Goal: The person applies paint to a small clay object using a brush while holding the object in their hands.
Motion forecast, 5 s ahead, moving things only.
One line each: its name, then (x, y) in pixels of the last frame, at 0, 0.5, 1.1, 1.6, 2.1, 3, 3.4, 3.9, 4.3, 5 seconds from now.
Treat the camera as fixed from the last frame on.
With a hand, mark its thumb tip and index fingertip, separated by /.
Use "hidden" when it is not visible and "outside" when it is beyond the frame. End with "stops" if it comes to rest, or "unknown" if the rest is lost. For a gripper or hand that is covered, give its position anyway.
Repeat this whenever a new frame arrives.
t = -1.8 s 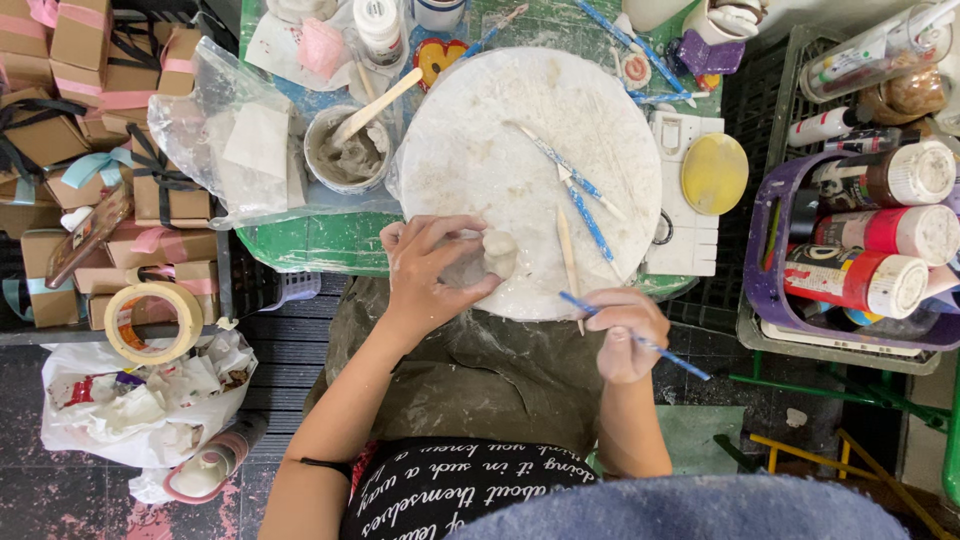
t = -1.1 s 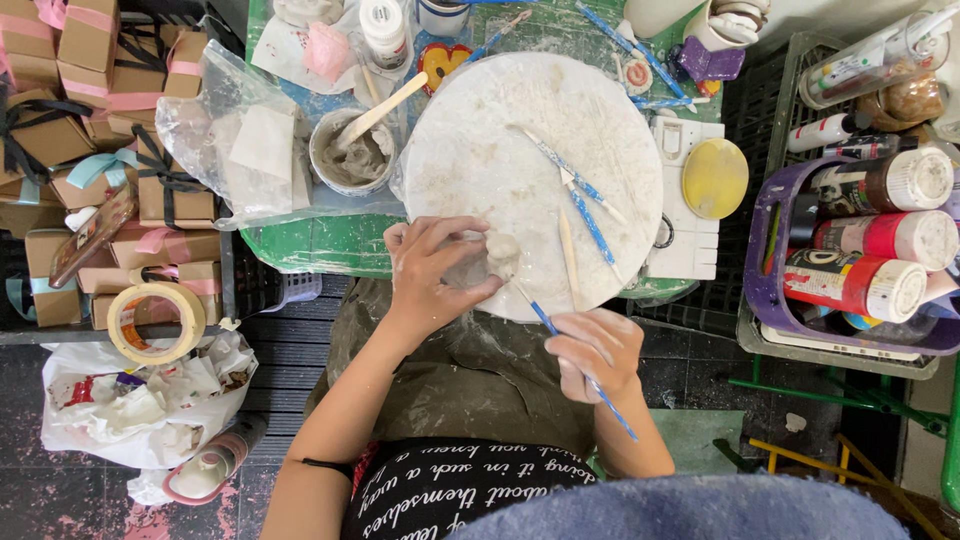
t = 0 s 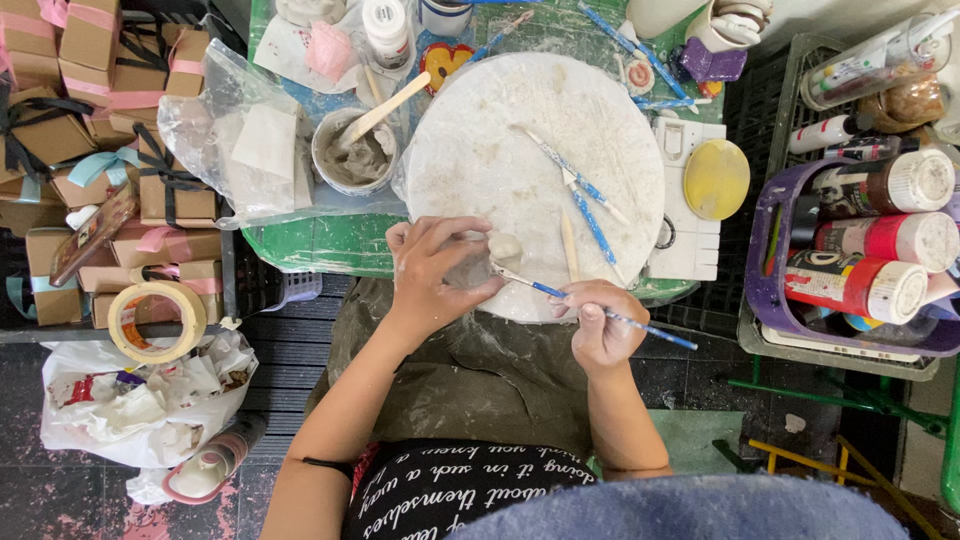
thin blue paintbrush: (597, 309) (612, 312) (617, 331) (600, 336) (611, 328) (636, 276) (573, 338) (573, 358) (568, 364) (604, 344)
right hand: (589, 301)/(574, 298) (609, 303)/(593, 298) (604, 318)/(596, 308) (571, 324)/(572, 309) (597, 314)/(585, 305) (644, 271)/(617, 270) (558, 354)/(554, 313) (546, 374)/(546, 327) (546, 378)/(543, 331) (607, 347)/(583, 324)

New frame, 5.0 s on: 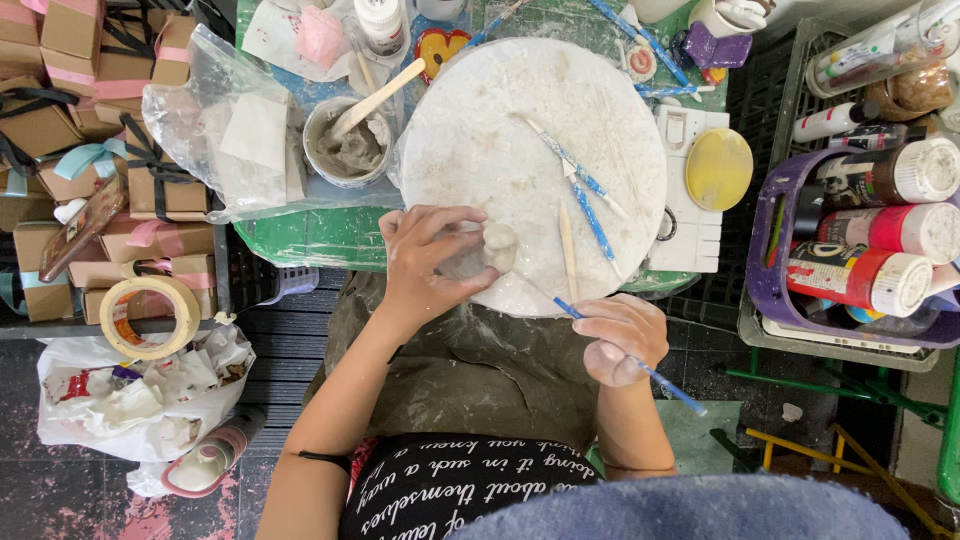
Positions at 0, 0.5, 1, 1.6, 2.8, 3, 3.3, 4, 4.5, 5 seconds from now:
thin blue paintbrush: (606, 339) (611, 313) (615, 331) (637, 269) (586, 347) (578, 348) (564, 360) (575, 365) (601, 352) (613, 365)
small grey clay figure: (499, 246) (499, 246) (500, 246) (510, 251) (527, 260) (529, 261) (536, 263) stops
blue sculpting tool with white tips: (591, 219) (591, 219) (591, 219) (591, 219) (605, 203) (604, 201) (607, 198) stops
wooden modelling tool: (570, 261) (570, 261) (570, 261) (570, 261) (599, 249) (601, 250) (604, 245) stops
left hand: (493, 273)/(481, 249) (491, 273)/(481, 245) (502, 280)/(483, 239) (477, 291)/(462, 240) (500, 288)/(515, 250) (485, 279)/(510, 255) (492, 281)/(516, 256) (503, 283)/(525, 256) stops
right hand: (609, 343)/(584, 318) (615, 315)/(592, 296) (621, 332)/(605, 312) (628, 262)/(618, 245) (545, 333)/(567, 323) (537, 332)/(557, 319) (532, 335)/(543, 324) (541, 339)/(554, 327) (573, 326)/(578, 320) (587, 344)/(586, 332)

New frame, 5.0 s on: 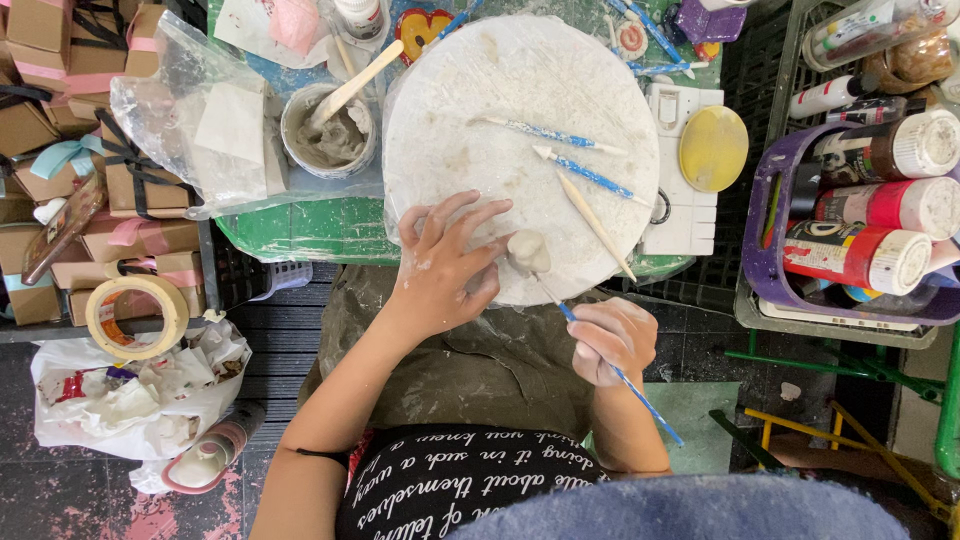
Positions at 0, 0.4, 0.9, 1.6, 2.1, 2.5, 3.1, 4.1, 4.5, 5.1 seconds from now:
thin blue paintbrush: (603, 354) (613, 357) (611, 369) (676, 360) (640, 298) (690, 299) (694, 297) (657, 314) (583, 291) (616, 215)
small grey clay figure: (528, 252) (528, 252) (528, 252) (528, 252) (519, 253) (564, 251) (602, 221) (501, 247) (484, 238) (463, 229)
clay-smeared blue sculpting tool: (552, 135) (552, 135) (552, 135) (552, 135) (553, 139) (533, 133) (515, 130) (551, 142) (556, 149) (564, 157)
blue sculpting tool with white tips: (591, 174) (591, 174) (591, 174) (591, 174) (587, 184) (582, 153) (568, 119) (578, 192) (574, 205) (573, 177)
wooden modelling tool: (595, 225) (595, 225) (595, 225) (595, 225) (582, 228) (603, 194) (606, 143) (573, 241) (553, 231) (560, 177)
left hand: (487, 272)/(508, 246) (487, 271)/(508, 245) (487, 272)/(506, 246) (480, 268)/(504, 230) (422, 258)/(428, 231) (435, 287)/(437, 260) (454, 289)/(455, 261) (422, 261)/(419, 240) (421, 261)/(414, 230) (417, 253)/(408, 204)
right hand: (575, 334)/(575, 320) (594, 339)/(593, 324) (583, 342)/(582, 329) (668, 359)/(664, 329) (628, 286)/(620, 269) (677, 287)/(684, 271) (682, 286)/(691, 269) (645, 297)/(633, 274) (556, 279)/(568, 272) (575, 219)/(592, 215)

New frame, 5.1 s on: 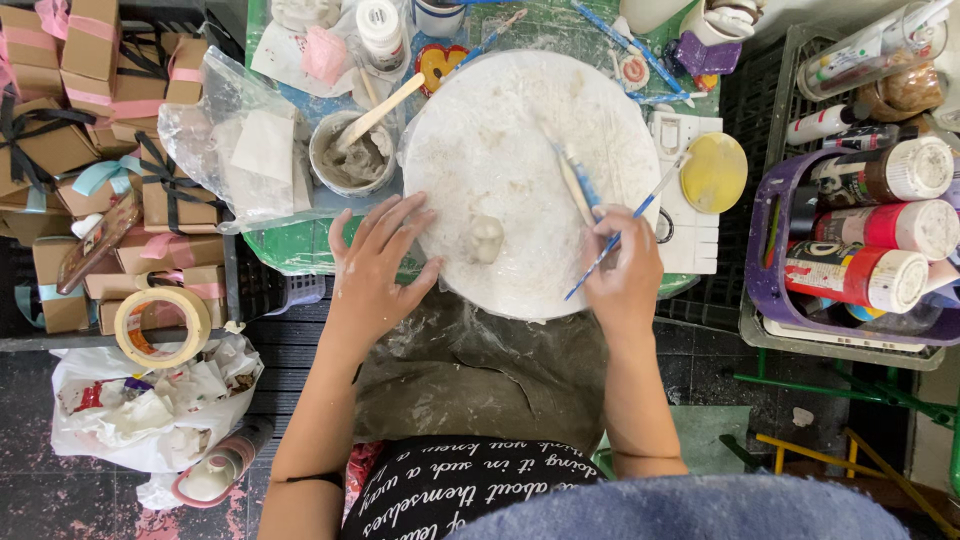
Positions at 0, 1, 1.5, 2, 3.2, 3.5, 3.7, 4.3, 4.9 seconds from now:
thin blue paintbrush: (627, 228) (609, 167) (612, 170) (612, 173) (612, 177) (611, 177) (611, 177) (612, 177) (628, 202)
clay-smeared blue sculpting tool: (578, 174) (568, 132) stops
blue sculpting tool with white tips: (586, 192) (580, 147) (583, 148) (584, 149) (587, 149) (587, 149) (587, 150) (588, 148) (596, 159)
wooden modelling tool: (574, 192) (571, 148) (573, 150) (575, 151) (578, 154) (578, 152) (579, 153) (580, 152) (597, 170)
left hand: (438, 262)/(431, 215) (432, 258)/(433, 226) (443, 256)/(440, 226) (479, 260)/(460, 218) (457, 263)/(463, 220) stops
right hand: (588, 232)/(604, 228) (589, 177)/(596, 165) (587, 184)/(595, 176) (590, 186)/(595, 177) (589, 191)/(595, 182) (587, 190)/(595, 180) (588, 191)/(596, 180) (588, 190)/(595, 181) (611, 196)/(606, 183)

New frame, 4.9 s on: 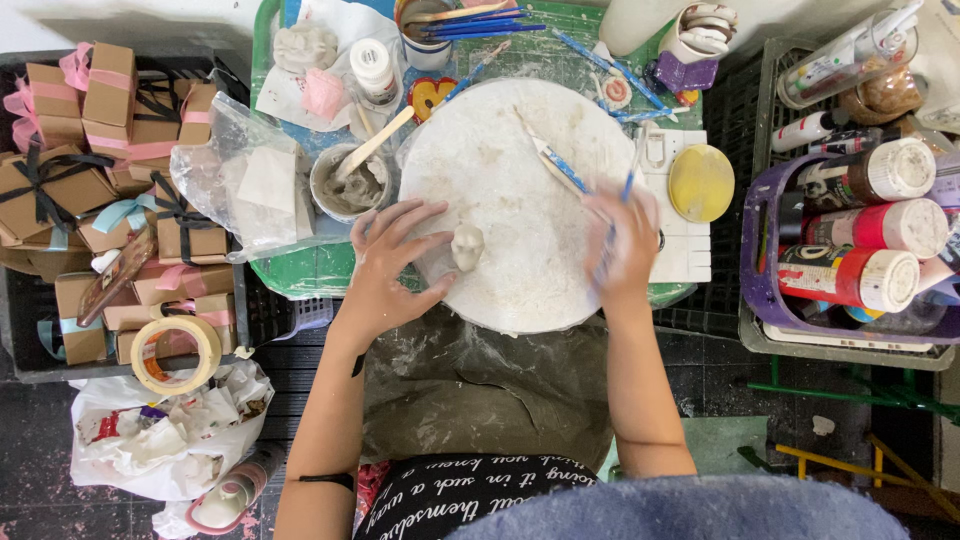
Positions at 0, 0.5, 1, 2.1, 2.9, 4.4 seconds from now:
thin blue paintbrush: (617, 219) (523, 340) (517, 336) (517, 338) (504, 340) (554, 320)
right hand: (600, 214)/(594, 202) (498, 319)/(503, 308) (490, 311)/(494, 306) (489, 317)/(495, 311) (482, 313)/(486, 307) (514, 305)/(520, 300)

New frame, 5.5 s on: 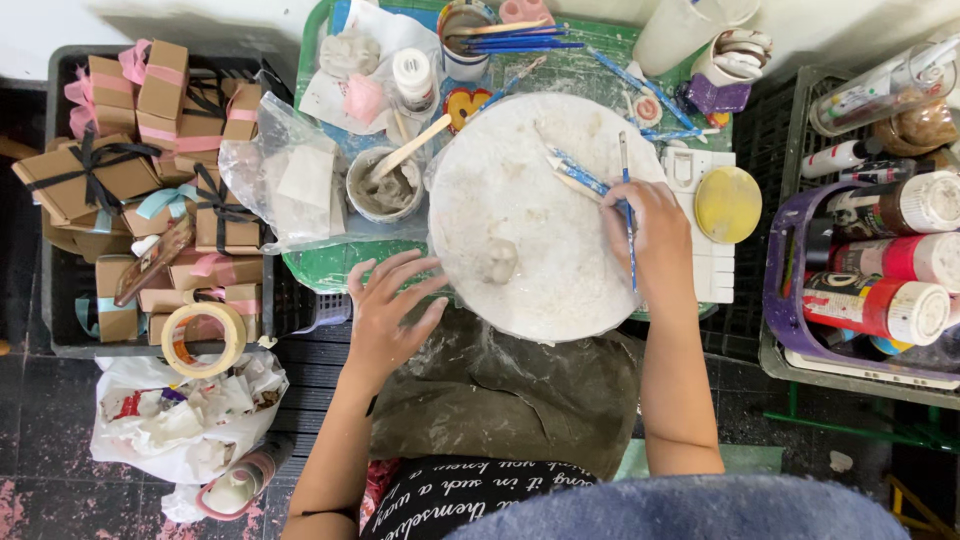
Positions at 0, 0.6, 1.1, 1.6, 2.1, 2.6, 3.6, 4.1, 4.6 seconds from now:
thin blue paintbrush: (629, 210) (676, 202) (681, 228) (669, 232) (669, 251) (675, 274) (550, 336) (512, 304) (394, 252)
small grey clay figure: (499, 261) (492, 246) (491, 187) (543, 136) (560, 134) stops
clay-smeared blue sculpting tool: (576, 170) (645, 152) (634, 170) (623, 181) (651, 188) (638, 193) stops
blue sculpting tool with white tips: (586, 180) (651, 163) (646, 180) (634, 191) (657, 202) (650, 222) stops
wooden modelling tool: (582, 189) (640, 164) (641, 186) (632, 198) (650, 203) (648, 243) stops
left hand: (442, 302)/(443, 281) (520, 351)/(508, 322) (459, 304)/(450, 280) (468, 306)/(464, 276) (462, 309)/(457, 279) (408, 295)/(404, 284) (488, 324)/(493, 300) (501, 333)/(499, 312) (397, 290)/(398, 281)
right hand: (608, 211)/(612, 197) (654, 193)/(660, 186) (658, 213)/(665, 204) (645, 221)/(653, 210) (657, 227)/(665, 222) (671, 254)/(673, 228) (549, 325)/(538, 298) (513, 338)/(524, 298) (607, 319)/(621, 285)

